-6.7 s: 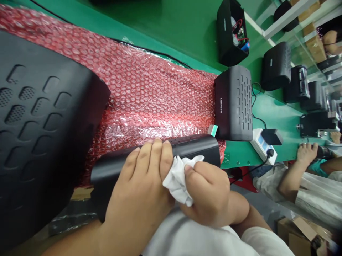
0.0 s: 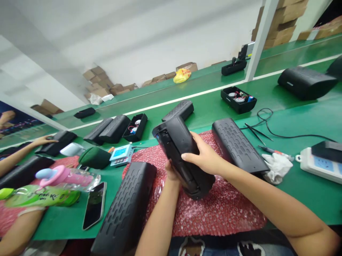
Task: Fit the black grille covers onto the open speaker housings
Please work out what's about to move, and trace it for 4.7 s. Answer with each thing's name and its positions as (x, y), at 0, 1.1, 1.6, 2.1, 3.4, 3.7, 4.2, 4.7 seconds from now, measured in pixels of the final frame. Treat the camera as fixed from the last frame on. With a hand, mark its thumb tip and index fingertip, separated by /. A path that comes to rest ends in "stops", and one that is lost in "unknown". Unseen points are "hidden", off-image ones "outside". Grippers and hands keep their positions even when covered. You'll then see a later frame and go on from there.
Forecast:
black speaker with grille cover: (183, 156) (206, 88) (212, 100) (221, 102) stops
open black speaker housing: (238, 99) (238, 99) (238, 99) (241, 94) (195, 149) stops
black speaker with grille cover: (126, 210) (126, 210) (126, 210) (126, 210) (129, 203) (141, 209) (162, 202) (169, 196)
right hand: (182, 157)/(184, 134) (206, 94)/(211, 89) (214, 93)/(217, 92) (237, 86)/(240, 86) (179, 196)/(167, 170) (166, 202)/(169, 165) (176, 191)/(178, 159) (177, 194)/(180, 163)

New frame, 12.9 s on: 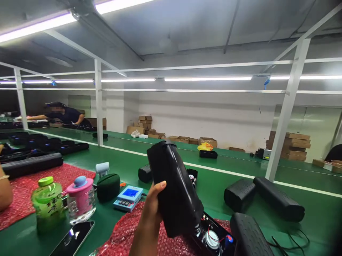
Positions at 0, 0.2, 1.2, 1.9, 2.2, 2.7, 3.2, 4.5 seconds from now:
black speaker with grille cover: (174, 188) (189, 193) (222, 219) (207, 215) (207, 217) (210, 218) stops
left hand: (167, 182)/(172, 175) (185, 189)/(178, 172) (231, 224)/(208, 183) (216, 230)/(200, 180) (217, 226)/(203, 182) (217, 225)/(206, 185) (218, 227)/(207, 186) (218, 229)/(205, 184)

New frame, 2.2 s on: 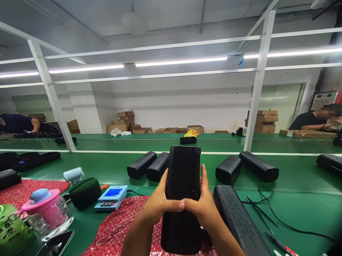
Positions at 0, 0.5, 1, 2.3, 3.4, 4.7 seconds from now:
black speaker with grille cover: (182, 198) (185, 199) (185, 200) (186, 200) (192, 198) (191, 209)
left hand: (186, 205)/(179, 168) (188, 203)/(182, 169) (188, 206)/(183, 170) (188, 207)/(181, 168) (175, 179)/(178, 166) (155, 200)/(142, 176)
right hand: (182, 200)/(202, 167) (186, 199)/(199, 166) (185, 200)/(200, 166) (185, 202)/(200, 166) (198, 186)/(205, 165) (193, 180)/(177, 184)

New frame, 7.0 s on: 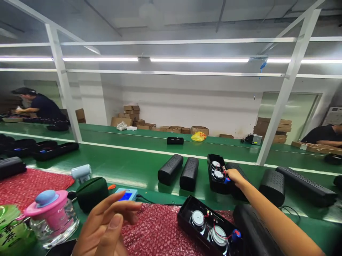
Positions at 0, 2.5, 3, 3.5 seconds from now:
open black speaker housing: (218, 173) outside outside outside

